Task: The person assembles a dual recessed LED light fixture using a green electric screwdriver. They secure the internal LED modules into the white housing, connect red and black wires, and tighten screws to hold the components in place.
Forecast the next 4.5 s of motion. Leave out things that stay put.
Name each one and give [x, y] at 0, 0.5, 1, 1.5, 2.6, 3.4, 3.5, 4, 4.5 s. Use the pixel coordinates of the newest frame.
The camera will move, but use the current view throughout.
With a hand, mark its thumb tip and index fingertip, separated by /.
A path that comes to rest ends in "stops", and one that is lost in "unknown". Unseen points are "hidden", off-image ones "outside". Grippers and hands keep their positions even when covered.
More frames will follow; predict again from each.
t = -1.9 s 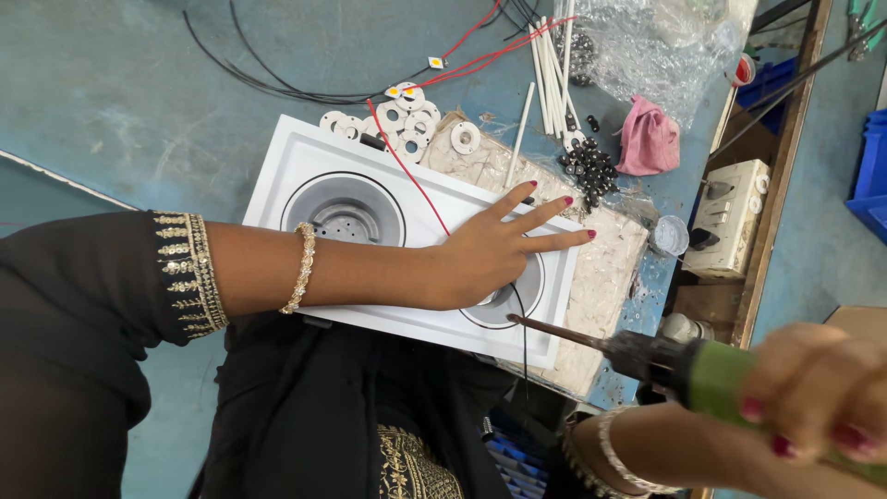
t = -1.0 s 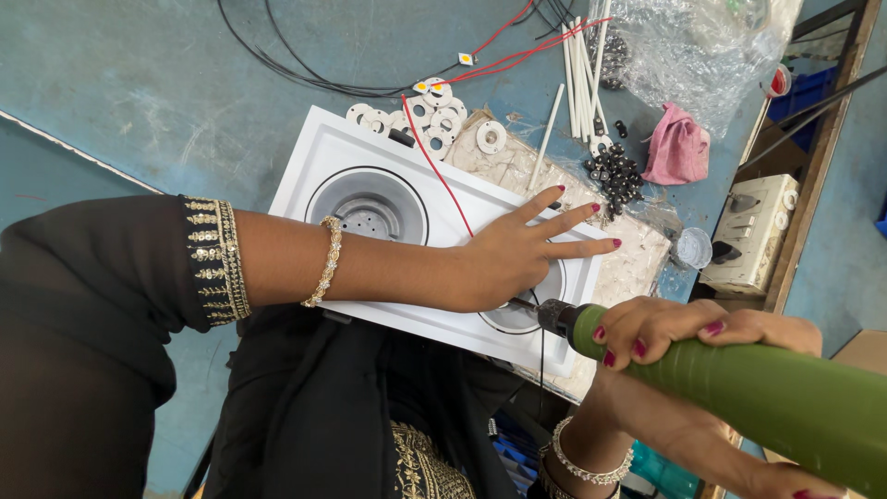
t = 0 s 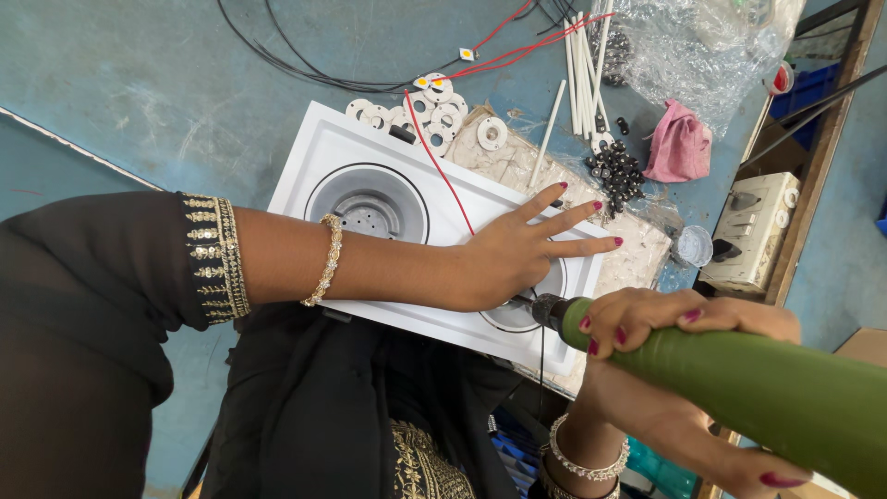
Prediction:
green electric screwdriver: [732, 377] [769, 387] [878, 466] outside hidden outside outside outside outside
left hand: [529, 278]/[522, 279] [532, 278]/[527, 281] [523, 277]/[518, 278] [528, 282]/[520, 283] [532, 276]/[560, 269] [529, 278]/[519, 279] [530, 279]/[517, 281] [548, 307]/[548, 297] [319, 229]/[304, 176]
right hand: outside/[677, 328] outside/[729, 338] outside/[828, 387] outside/[705, 331] [771, 460]/[636, 316] outside outside outside [646, 320]/[633, 286]

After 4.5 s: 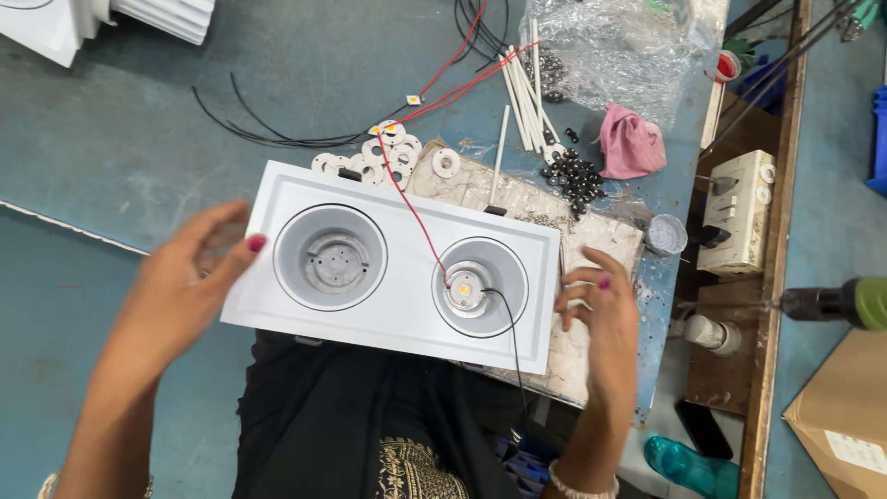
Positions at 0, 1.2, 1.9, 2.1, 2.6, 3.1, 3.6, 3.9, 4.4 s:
white dual recessed light fixture: [396, 268] [388, 270] [408, 306] [409, 301] [417, 300] [412, 290] [425, 287] [421, 293] [414, 317]
left hand: [269, 236]/[256, 197] [280, 260]/[289, 244] [289, 277]/[298, 266] [294, 269]/[301, 261] [301, 268]/[313, 257] [300, 261]/[312, 251] [308, 263]/[318, 254] [307, 268]/[318, 259] [300, 282]/[310, 276]
right hand: [596, 282]/[584, 256] [550, 278]/[517, 281] [540, 345]/[529, 338] [533, 354]/[525, 346] [517, 369]/[512, 360] [529, 328]/[524, 319] [551, 319]/[545, 310] [536, 326]/[532, 316] [521, 382]/[522, 370]

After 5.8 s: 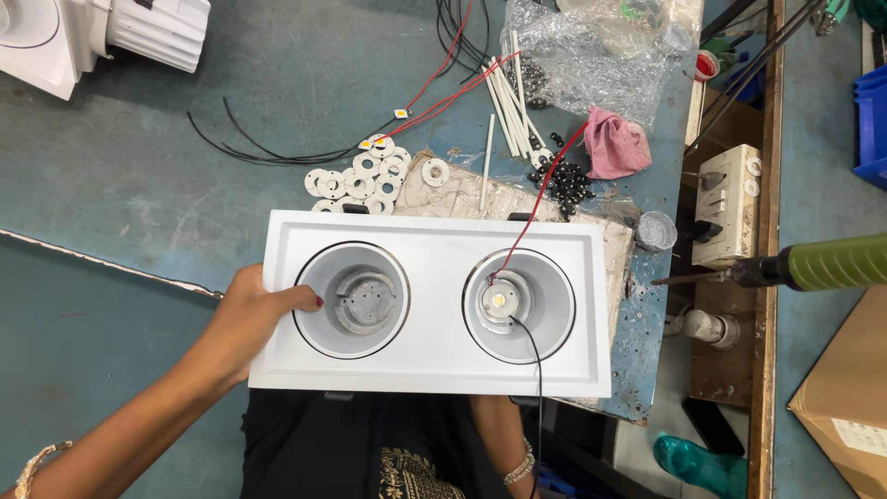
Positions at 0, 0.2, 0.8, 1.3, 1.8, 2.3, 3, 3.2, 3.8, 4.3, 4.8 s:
white dual recessed light fixture: [432, 304] [434, 295] [393, 276] [395, 272] [386, 270] stops
left hand: [314, 302]/[324, 288] [315, 297]/[325, 281] [288, 244]/[303, 228] [310, 224]/[324, 215] [416, 351]/[424, 330] [448, 314]/[454, 312] [461, 295]/[449, 297] [460, 297]/[451, 299] [456, 295]/[448, 302] [460, 298]/[454, 300] [459, 300]/[459, 297]
right hand: [476, 389]/[475, 374] [464, 370]/[465, 349] [573, 347]/[543, 315] [513, 342]/[522, 313] [510, 382]/[533, 347] [445, 436]/[413, 401] [628, 400]/[638, 370] [627, 384]/[638, 358] [638, 380]/[646, 356] [607, 337]/[612, 323] [545, 294]/[557, 292]

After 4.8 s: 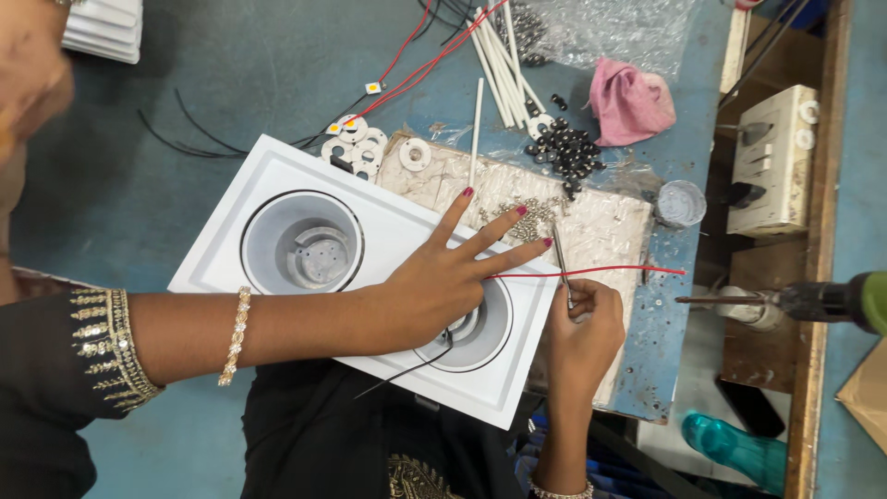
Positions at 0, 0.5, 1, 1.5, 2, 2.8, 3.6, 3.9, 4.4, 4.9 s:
long metal screwdriver bit: [561, 265] [625, 251] [637, 254] [631, 271] [630, 255] [620, 241] [671, 235] [678, 224] [643, 205] [633, 203]
left hand: [459, 305]/[460, 300] [455, 302]/[459, 299] [451, 302]/[458, 297] [452, 297]/[460, 294] [451, 304]/[457, 304] [429, 319]/[442, 297] [451, 310]/[452, 308] stops
right hand: [563, 287]/[576, 284] [647, 266]/[656, 261] [667, 255]/[664, 253] [660, 265]/[657, 263] [661, 268]/[640, 252] [597, 242]/[602, 235] [638, 234]/[641, 235] [653, 220]/[661, 217] [626, 206]/[641, 202] [620, 210]/[630, 203]

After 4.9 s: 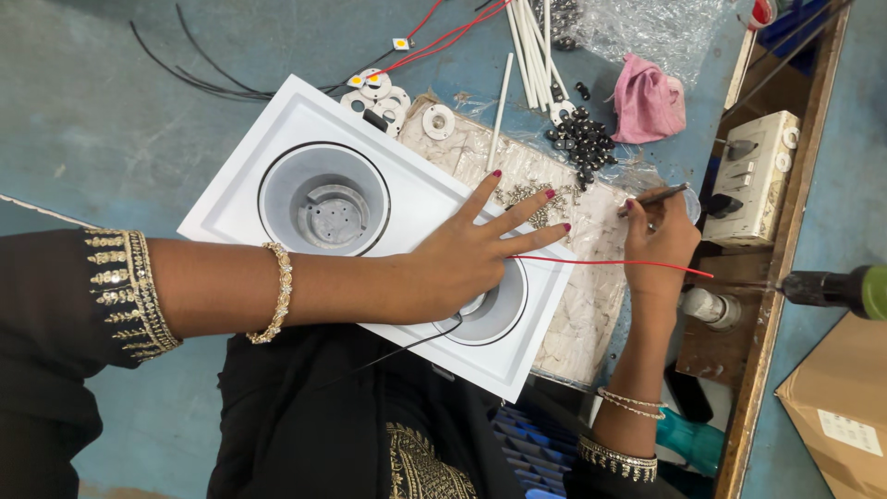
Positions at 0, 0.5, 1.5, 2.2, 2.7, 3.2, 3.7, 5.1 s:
long metal screwdriver bit: [653, 198] [676, 228] [611, 339] [607, 347] [614, 352] [596, 371] [596, 366] [579, 337]
left hand: [473, 283]/[479, 274] [476, 281]/[477, 274] [528, 384]/[540, 357] [514, 370]/[499, 354] [499, 364]/[492, 353] [493, 347]/[485, 333] [505, 354]/[491, 334] [458, 301]/[457, 290]
right hand: [633, 204]/[645, 197] [651, 225]/[661, 222] [583, 343]/[588, 330] [562, 344]/[578, 330] [570, 346]/[586, 332] [556, 360]/[569, 352] [556, 356]/[571, 346] [551, 327]/[625, 311]

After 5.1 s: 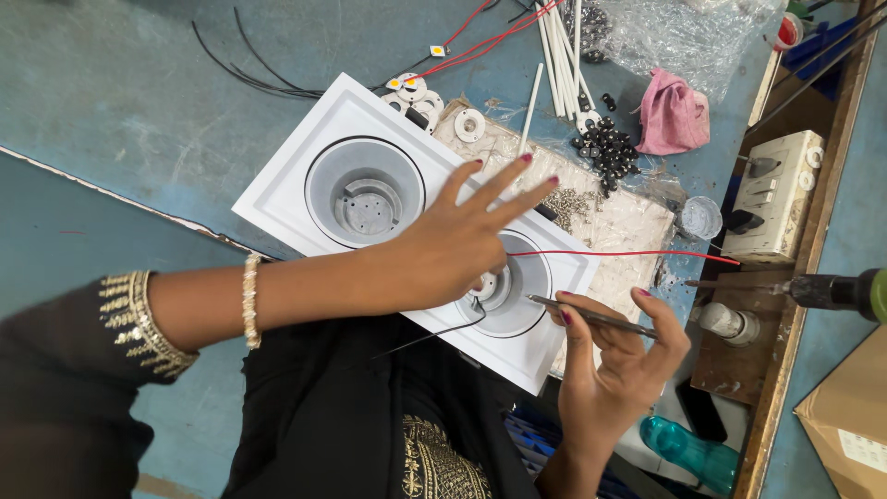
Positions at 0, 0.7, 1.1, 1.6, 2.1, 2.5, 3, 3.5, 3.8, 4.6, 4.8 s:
long metal screwdriver bit: [596, 317] [587, 312] [585, 309] [540, 299] [534, 294] [528, 294] stops
left hand: [478, 284]/[478, 274] [500, 272]/[502, 267] [502, 270]/[509, 264] [511, 283]/[508, 278] [512, 287]/[510, 280] [509, 282]/[506, 278] [516, 288]/[514, 278] [516, 293]/[524, 279] [513, 286]/[510, 278] [515, 286]/[541, 270] [517, 284]/[532, 264]
right hand: [569, 309]/[642, 292] [574, 308]/[622, 289] [576, 305]/[615, 286] [531, 300]/[538, 291] [517, 292]/[526, 287] [513, 294]/[521, 289] [509, 291]/[518, 288] [508, 288]/[514, 287] [508, 290]/[512, 290] [510, 289]/[519, 286] [512, 290]/[518, 286]

